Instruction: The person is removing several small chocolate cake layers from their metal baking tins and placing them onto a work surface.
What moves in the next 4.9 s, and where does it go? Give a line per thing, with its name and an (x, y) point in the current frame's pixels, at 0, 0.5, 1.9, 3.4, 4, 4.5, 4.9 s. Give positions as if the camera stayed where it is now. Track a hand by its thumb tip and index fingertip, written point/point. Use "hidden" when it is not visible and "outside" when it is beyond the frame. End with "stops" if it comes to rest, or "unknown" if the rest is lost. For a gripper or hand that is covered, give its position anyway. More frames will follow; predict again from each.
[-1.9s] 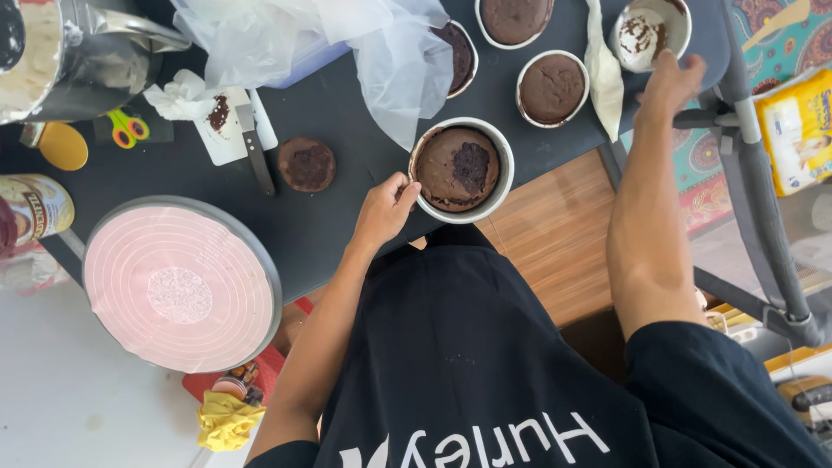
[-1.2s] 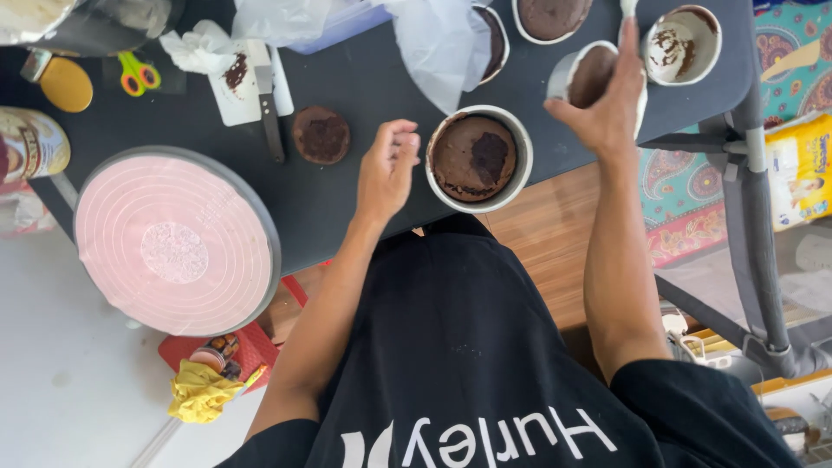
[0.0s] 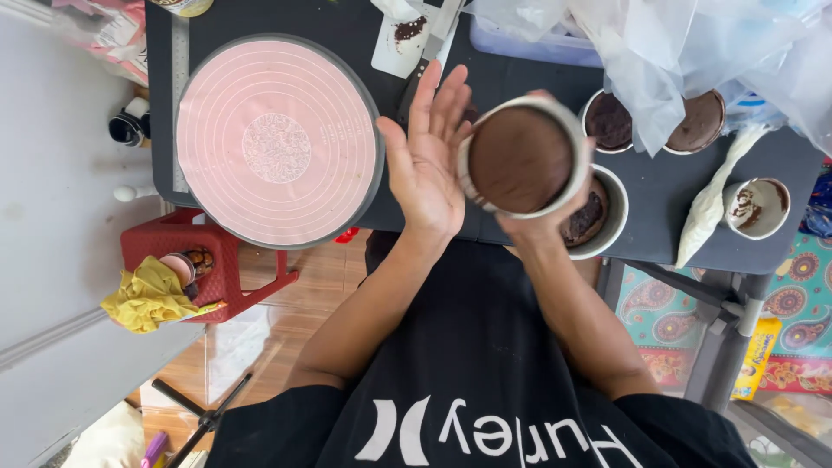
small round metal tin: (524, 157) (508, 145) (627, 117) (776, 205) (779, 212) stops
small brown chocolate cake: (520, 159) (469, 146) (429, 177) (452, 188) (519, 119) (508, 130) (508, 130)
small round metal tin: (610, 121) (610, 121) (610, 121) (610, 121) (610, 121) (610, 121) (648, 150)
small dark chocolate cake: (608, 121) (608, 121) (608, 121) (608, 121) (608, 121) (608, 121) (650, 146)
left hand: (378, 128)/(447, 75) (435, 115)/(485, 91) (405, 154)/(443, 138) (436, 161)/(473, 151) (549, 131)/(545, 83) (535, 177)/(558, 113) (554, 169)/(551, 118)
right hand: (596, 151)/(544, 109) (515, 148)/(534, 88) (647, 120)/(644, 111) (779, 234)/(788, 224) (775, 241)/(809, 250) (639, 154)/(631, 157) (694, 156)/(680, 162)

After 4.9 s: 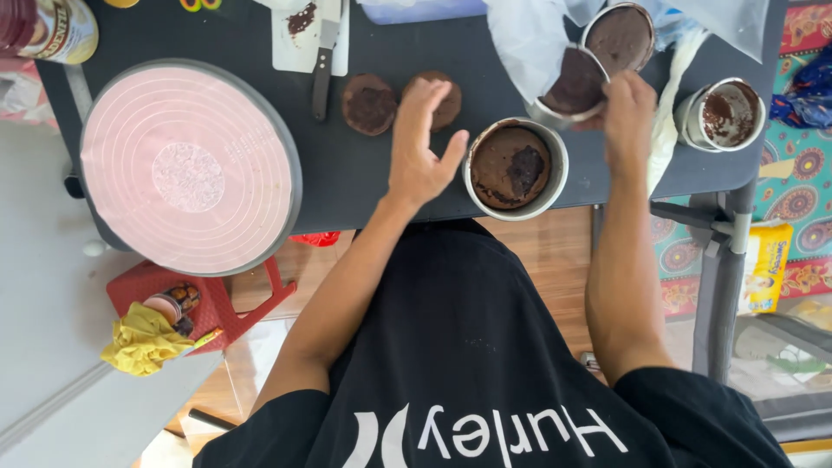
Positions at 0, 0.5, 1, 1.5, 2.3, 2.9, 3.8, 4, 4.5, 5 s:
small round metal tin: (571, 86) (470, 148) (467, 131) (453, 107) (455, 86) (564, 94) (721, 119) (720, 113) stops
small dark chocolate cake: (572, 81) (469, 144) (472, 128) (456, 105) (384, 129) (393, 168) (374, 173) stops
small round metal tin: (619, 40) (619, 40) (619, 40) (619, 40) (619, 40) (619, 40) (619, 40) (619, 40) (619, 40) (617, 77)
small smooth chocolate cake: (620, 39) (620, 39) (620, 39) (620, 39) (620, 39) (620, 39) (620, 39) (620, 39) (620, 39) (618, 73)
left hand: (465, 134)/(442, 83) (398, 115)/(425, 77) (332, 125)/(359, 67) (321, 118)/(365, 68) (334, 113)/(376, 98) (410, 180)/(389, 132) (408, 177)/(369, 129) (408, 176)/(366, 130) (399, 173)/(355, 131) (398, 165)/(343, 126)
right hand: (613, 82)/(600, 92) (526, 128)/(472, 108) (520, 126)/(472, 89) (524, 90)/(477, 53) (502, 52)/(466, 31) (595, 79)/(581, 72) (739, 140)/(741, 141) (738, 127)/(786, 140) (630, 79)/(611, 86) (657, 97)/(652, 111)

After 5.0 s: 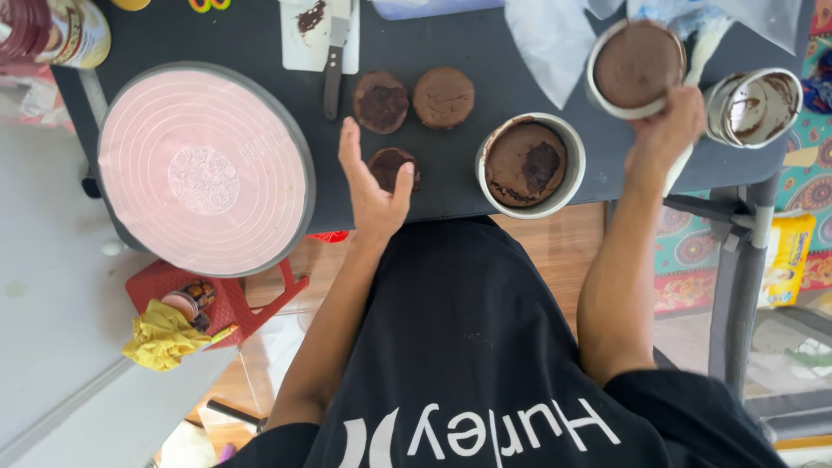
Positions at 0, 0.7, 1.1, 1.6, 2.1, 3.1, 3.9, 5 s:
small round metal tin: (636, 69) (475, 165) (467, 143) (521, 127) (378, 170) (577, 69) (562, 47) (724, 116)
small smooth chocolate cake: (637, 65) (480, 160) (480, 136) (542, 118) (491, 137) (429, 161) (438, 158) (438, 158)
left hand: (406, 164)/(350, 126) (396, 155)/(384, 78) (328, 160)/(340, 83) (330, 164)/(345, 79) (347, 123)/(401, 86) (439, 168)/(475, 130) (578, 400)/(617, 341) (764, 307)/(754, 288)
right hand: (679, 90)/(673, 104) (543, 134)/(494, 110) (527, 136)/(488, 100) (584, 144)/(541, 94) (401, 177)/(413, 107) (631, 58)/(609, 55) (598, 48)/(592, 36) (645, 139)/(618, 139)

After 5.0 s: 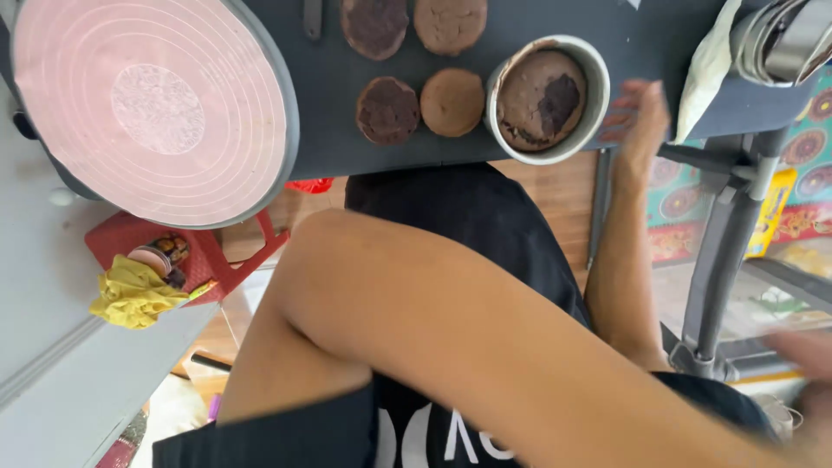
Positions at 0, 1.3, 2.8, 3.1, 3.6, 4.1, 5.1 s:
small round metal tin: (801, 39) (801, 39) (801, 39) (801, 39) (801, 39) (801, 39) (747, 58)
large round metal tin: (547, 100) (571, 112) (439, 85) (601, 46) (615, 91) (612, 90) (633, 74)
large chocolate cake with dark patch: (541, 100) (552, 117) hidden (408, 106) (423, 109) (509, 73) (510, 120)
left hand: (817, 283)/(806, 261) (445, 86)/(446, 102) (343, 65)/(404, 43) (322, 73)/(390, 55) (346, 82)/(399, 66) (532, 56)/outside (571, 117)/(553, 57)
right hand: (658, 86)/(627, 85) (682, 94)/(644, 47) (410, 166)/outside (639, 99)/outside (660, 120)/(632, 73) (651, 113)/(654, 104) (741, 85)/(754, 92)

